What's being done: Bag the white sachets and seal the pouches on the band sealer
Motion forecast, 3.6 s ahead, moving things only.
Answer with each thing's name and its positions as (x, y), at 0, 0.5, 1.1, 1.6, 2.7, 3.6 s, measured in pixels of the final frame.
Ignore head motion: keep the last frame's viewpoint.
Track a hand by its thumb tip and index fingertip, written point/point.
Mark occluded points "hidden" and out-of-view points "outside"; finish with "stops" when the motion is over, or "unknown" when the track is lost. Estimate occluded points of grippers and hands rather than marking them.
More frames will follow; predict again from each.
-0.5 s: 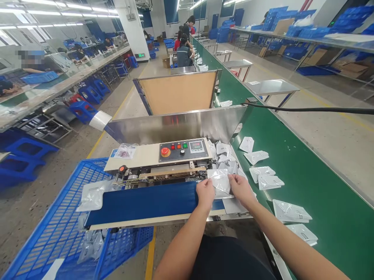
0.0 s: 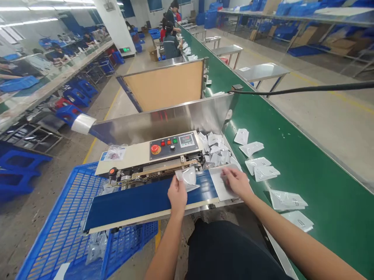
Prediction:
white pouch: (188, 179) (163, 185) (163, 185) (163, 185) hidden hidden
white pouch: (286, 201) (296, 213) (229, 186) (208, 174) (175, 177) (175, 177)
white pouch: (298, 221) (298, 221) (298, 221) (298, 221) (324, 257) (306, 250)
white pouch: (266, 173) (266, 173) (266, 173) (266, 173) (266, 173) (300, 236)
white pouch: (257, 164) (257, 164) (257, 164) (257, 164) (257, 164) (347, 228)
left hand: (182, 178)/(181, 177) (206, 193)/(208, 189) (220, 182)/(223, 192) (201, 170)/(204, 176) (166, 183)/(163, 179) (208, 183)/(206, 182)
right hand: (226, 169)/(225, 174) (305, 210)/(306, 220) (234, 180)/(231, 185) unknown

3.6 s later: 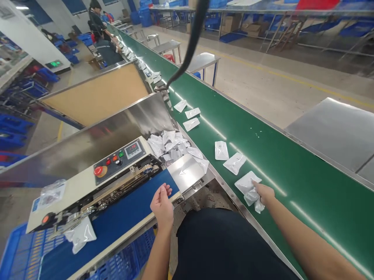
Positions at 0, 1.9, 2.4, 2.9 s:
white pouch: (257, 202) (136, 210) stops
white pouch: (252, 193) (169, 184) (170, 185) (160, 179)
white pouch: (247, 182) hidden (149, 207) (163, 181)
left hand: (163, 186)/(166, 185) (175, 188)/(176, 186) (161, 184)/(172, 181) (151, 175)/(158, 182)

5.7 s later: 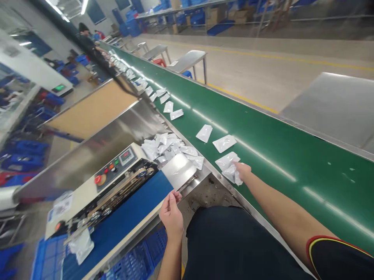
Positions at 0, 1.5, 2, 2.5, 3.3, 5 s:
white pouch: (237, 178) (129, 205) (129, 205) (129, 205) hidden hidden
white pouch: (230, 172) (149, 192) (153, 181) (156, 179) (120, 213) hidden
white pouch: (227, 161) hidden (165, 184) (169, 176) (147, 185) (121, 210)
left hand: (172, 194)/(174, 192) (153, 193)/(158, 185) (151, 182)/(156, 175) (152, 178)/(157, 189) (149, 183)/(158, 180) (147, 187)/(148, 187)
right hand: (230, 159)/(232, 162) (144, 180)/(154, 182) (158, 176)/(170, 177) (157, 171)/(165, 170) (151, 179)/(160, 176) unknown

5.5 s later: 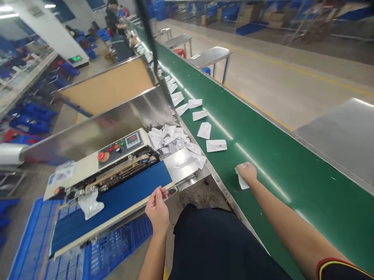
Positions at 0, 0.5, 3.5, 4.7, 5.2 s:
white pouch: (243, 181) hidden outside hidden hidden
white pouch: (240, 172) hidden outside outside hidden
white pouch: (216, 145) hidden (71, 187) (84, 172) (84, 172)
left hand: (159, 188)/(161, 187) (139, 207)/(144, 206) unknown

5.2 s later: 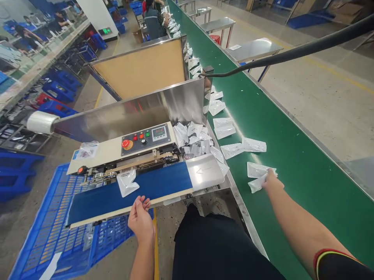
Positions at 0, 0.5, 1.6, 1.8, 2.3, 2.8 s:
white pouch: hidden hidden (166, 171) (152, 177) stops
white pouch: hidden hidden (186, 172) (178, 178) (184, 174) (167, 172)
white pouch: (232, 150) hidden (189, 177) (177, 189) (185, 188) (182, 175)
left hand: (138, 199)/(140, 197) (141, 203)/(143, 200) (159, 168)/(161, 170) (174, 181)/(171, 175) (178, 168)/(183, 170) (153, 170)/(155, 170)

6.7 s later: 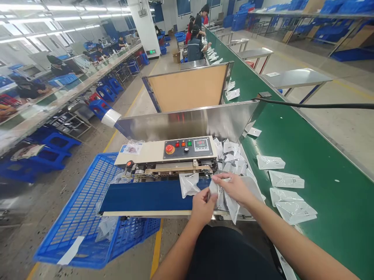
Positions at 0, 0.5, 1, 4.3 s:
white pouch: (217, 189) (225, 188) (196, 183) hidden
white pouch: (232, 207) (251, 205) (231, 198) hidden
bunch of white pouches: (292, 206) (292, 206) (292, 206) (326, 236)
left hand: (215, 192)/(214, 190) (216, 177)/(216, 189) (197, 186)/(194, 183) (205, 197)/(202, 195)
right hand: (215, 176)/(216, 178) (227, 179)/(236, 181) (220, 172)/(221, 176) (311, 217)/(308, 218)

